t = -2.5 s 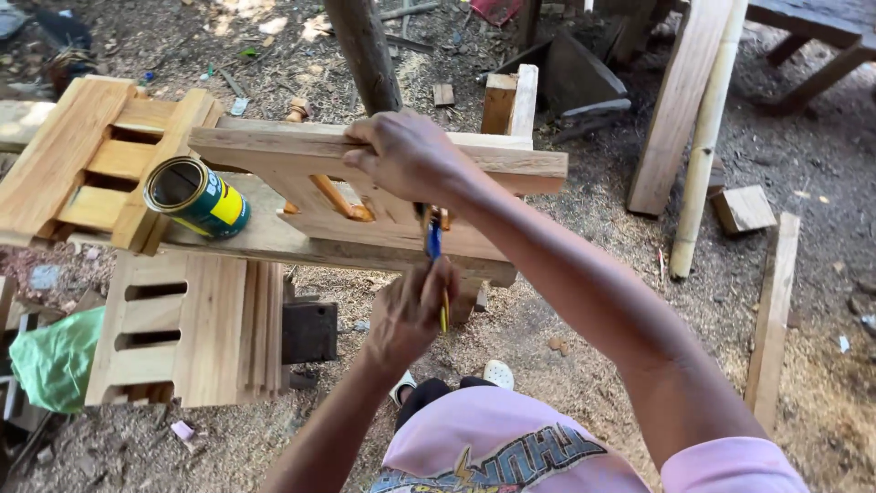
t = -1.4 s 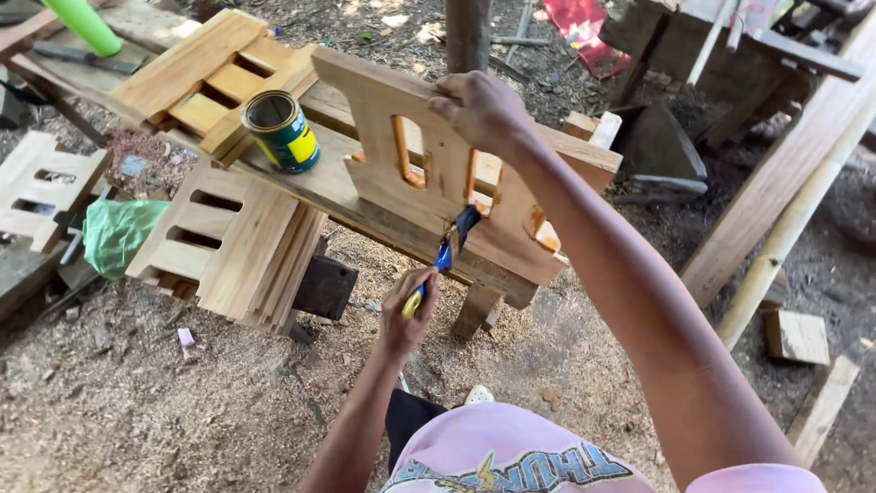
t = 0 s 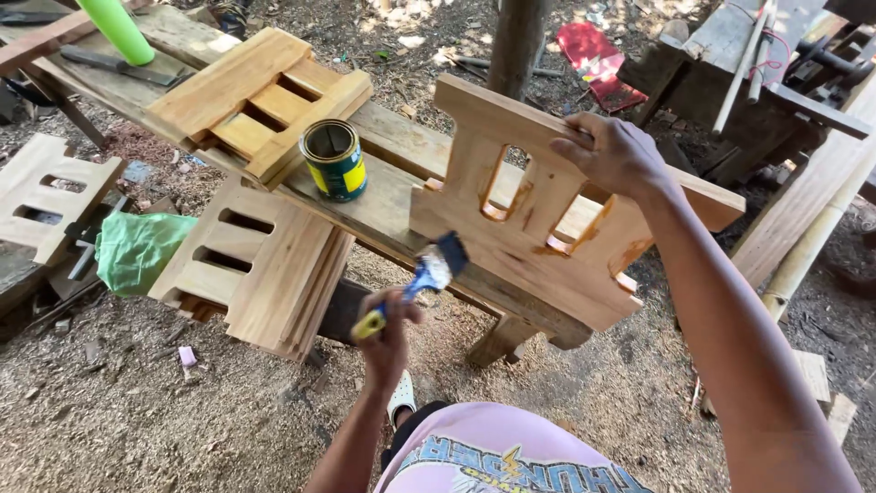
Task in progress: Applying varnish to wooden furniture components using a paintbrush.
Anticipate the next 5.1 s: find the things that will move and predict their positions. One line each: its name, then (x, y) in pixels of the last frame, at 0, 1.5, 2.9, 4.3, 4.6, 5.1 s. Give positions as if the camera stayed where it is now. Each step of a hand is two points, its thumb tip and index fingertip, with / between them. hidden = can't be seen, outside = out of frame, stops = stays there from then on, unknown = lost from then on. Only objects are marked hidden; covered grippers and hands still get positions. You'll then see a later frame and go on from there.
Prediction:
slotted wooden panel: (558, 208) (541, 214) (536, 214) (525, 208) (523, 192) (534, 195)
blue paintbrush with yellow tip: (419, 281) (291, 108) (286, 102) (281, 119) (275, 117) (262, 119)
left hand: (397, 300)/(403, 293) (278, 77)/(275, 96) (279, 77)/(276, 96) (265, 99)/(263, 110) (257, 100)/(261, 111) (221, 116)/(233, 125)
right hand: (554, 145)/(569, 125) (559, 167)/(585, 162) (555, 171)/(578, 167) (461, 143)/(487, 125) (430, 133)/(466, 113) (461, 136)/(495, 114)

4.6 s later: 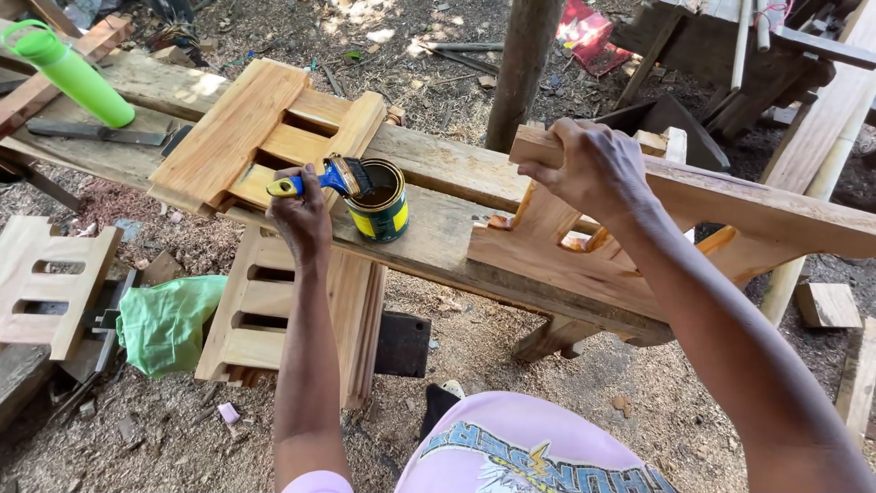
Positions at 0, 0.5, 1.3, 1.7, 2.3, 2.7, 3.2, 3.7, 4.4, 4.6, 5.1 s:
slotted wooden panel: (643, 226) (647, 223) (661, 180) (633, 162) (618, 175) (607, 200) (570, 219) (596, 219) (658, 214) (659, 213) (627, 198)
blue paintbrush with yellow tip: (326, 179) (306, 181) (348, 97) (408, 54) (427, 71) (542, 63) (612, 82) (596, 92) (718, 241) (719, 280) (437, 188)
left hand: (305, 165)/(309, 175) (264, 188)/(276, 194) (302, 136)/(323, 126) (377, 84)/(382, 70) (399, 95)/(397, 81) (531, 87)/(525, 73) (620, 111)/(608, 92) (601, 118)/(592, 102) (712, 269)/(688, 251) (703, 306)/(693, 286) (433, 204)/(424, 197)
right hand: (518, 174)/(552, 144) (547, 168)/(582, 139) (859, 188)/outside (837, 231)/outside (776, 263)/(797, 269) (710, 293)/(696, 293) (639, 293)/(613, 291) (750, 263)/(758, 236) (827, 197)/(795, 167) (856, 169)/(791, 162) (841, 166)/(803, 156)

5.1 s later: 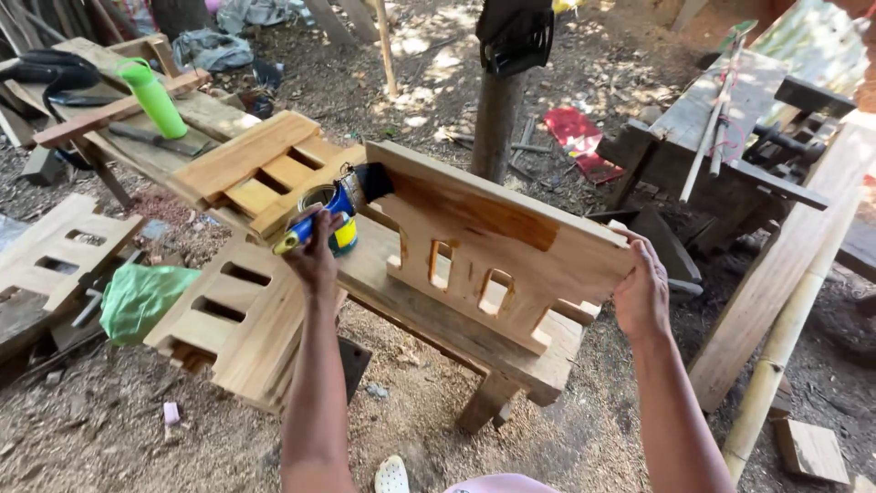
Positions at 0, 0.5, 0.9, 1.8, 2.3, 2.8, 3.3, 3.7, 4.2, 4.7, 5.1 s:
blue paintbrush with yellow tip: (335, 205) (522, 291) (369, 200) (346, 204) (360, 203) (365, 197) (490, 294) (327, 216) (464, 279) (414, 246) (331, 202)
left hand: (329, 216)/(324, 211) (515, 310)/(517, 302) (371, 224)/(373, 219) (345, 219)/(343, 214) (364, 222)/(367, 211) (357, 208)/(359, 206) (481, 305)/(488, 301) (337, 228)/(338, 224) (449, 294)/(454, 288) (412, 263)/(414, 261) (335, 212)/(336, 207)
right hand: (639, 241)/(616, 231) (631, 234)/(606, 224) (635, 237)/(610, 227) (637, 239)/(624, 230) (643, 237)/(636, 229) (641, 234)/(634, 227) (644, 228)/(637, 220) (629, 224)/(623, 217) (631, 226)/(624, 218) (633, 225)/(630, 217) (636, 225)/(634, 221)

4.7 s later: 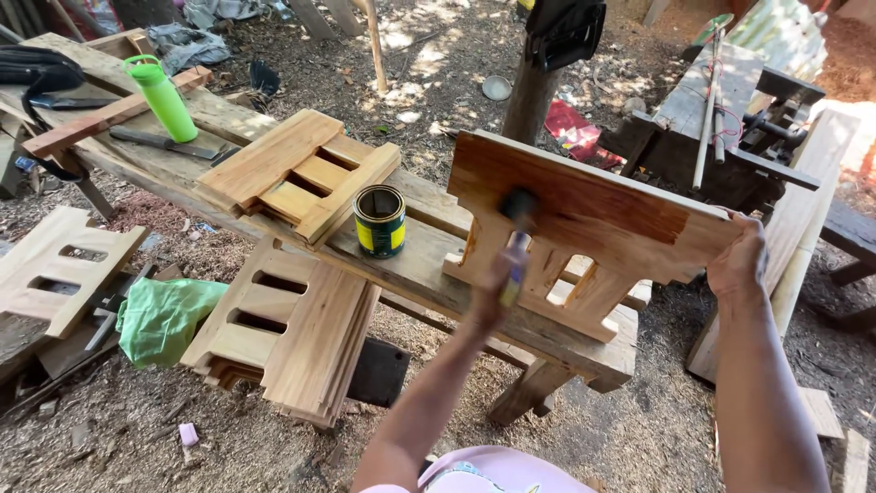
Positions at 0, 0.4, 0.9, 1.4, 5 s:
slotted wooden panel: (568, 230) (570, 233) (569, 227) (571, 228) (591, 261)
blue paintbrush with yellow tip: (517, 244) (421, 200) (516, 262) (490, 257) (381, 166)
left hand: (515, 261)/(519, 259) (426, 210)/(426, 204) (503, 272)/(507, 270) (482, 272)/(484, 271) (382, 153)/(377, 158)
right hand: (735, 215)/(725, 208) (735, 215)/(727, 211) (730, 218)/(723, 213) (730, 216)/(717, 212) (777, 271)/(758, 286)

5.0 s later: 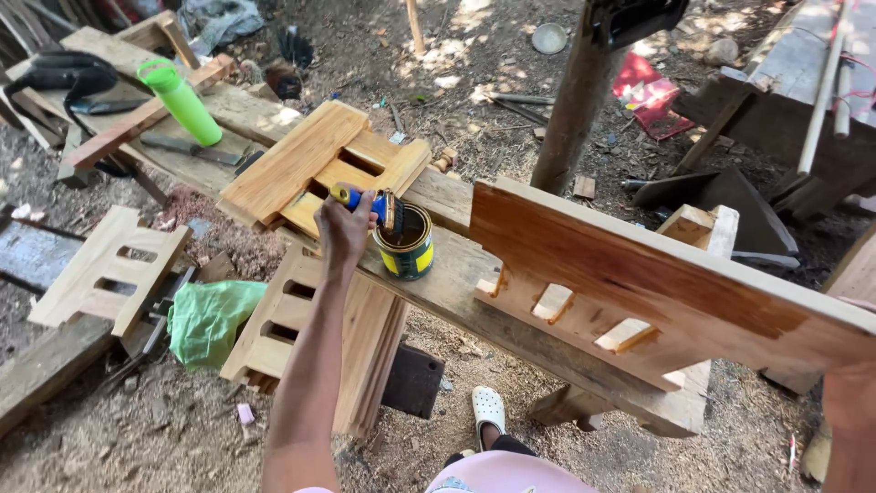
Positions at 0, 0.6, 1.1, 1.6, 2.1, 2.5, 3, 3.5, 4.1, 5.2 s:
slotted wooden panel: (623, 294) (619, 281) (600, 280) (601, 286) (619, 278) (635, 284) (632, 277) (626, 267) (616, 264) (619, 276)
blue paintbrush with yellow tip: (372, 205) (375, 236) (362, 249) (351, 271) (639, 344) (468, 299) (704, 407) (453, 286) (500, 286) (488, 282)
left hand: (372, 192)/(367, 195) (374, 233)/(372, 233) (347, 248)/(345, 253) (329, 283)/(335, 281) (597, 355)/(592, 343) (463, 317)/(456, 310) (689, 427)/(694, 426) (455, 303)/(450, 302) (513, 310)/(511, 306) (480, 308)/(479, 305)
right hand: (867, 338)/(836, 350) (855, 308)/(843, 292) (841, 308)/(808, 281) (826, 275)/(793, 268) (814, 263)/(794, 257) (842, 277)/(823, 274) (843, 271)/(812, 264) (857, 263)/(832, 259) (840, 257)/(825, 256) (836, 270)/(812, 265)

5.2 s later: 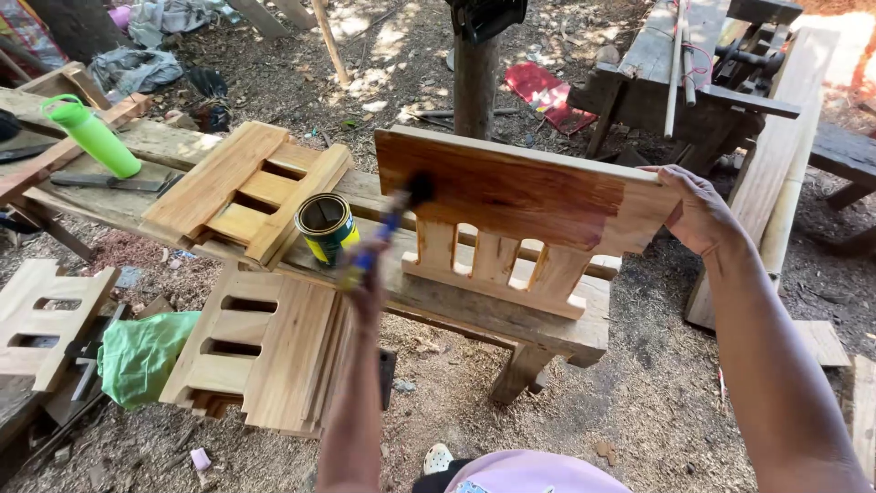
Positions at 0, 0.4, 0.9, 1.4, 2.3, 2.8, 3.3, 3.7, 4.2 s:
slotted wooden panel: (513, 215) (512, 215) (528, 203) (530, 220) (527, 220) (516, 215) (525, 218) (531, 222) (546, 232)
blue paintbrush with yellow tip: (387, 227) (475, 245) (477, 253) (510, 198) (443, 164) (318, 128) (384, 140) (345, 118) (417, 137)
left hand: (384, 251)/(384, 250) (477, 268)/(471, 264) (482, 270)/(481, 268) (483, 196)/(473, 190) (391, 151)/(381, 148) (285, 119)/(280, 119) (363, 123)/(355, 122) (317, 90)/(311, 85) (395, 113)/(389, 110)
right hand: (666, 171)/(653, 173) (655, 164)/(641, 166) (653, 150)/(644, 156) (615, 207)/(607, 202) (624, 221)/(611, 212) (622, 224)/(608, 214) (624, 222)/(609, 213) (624, 224)/(612, 215) (630, 228)/(616, 208)

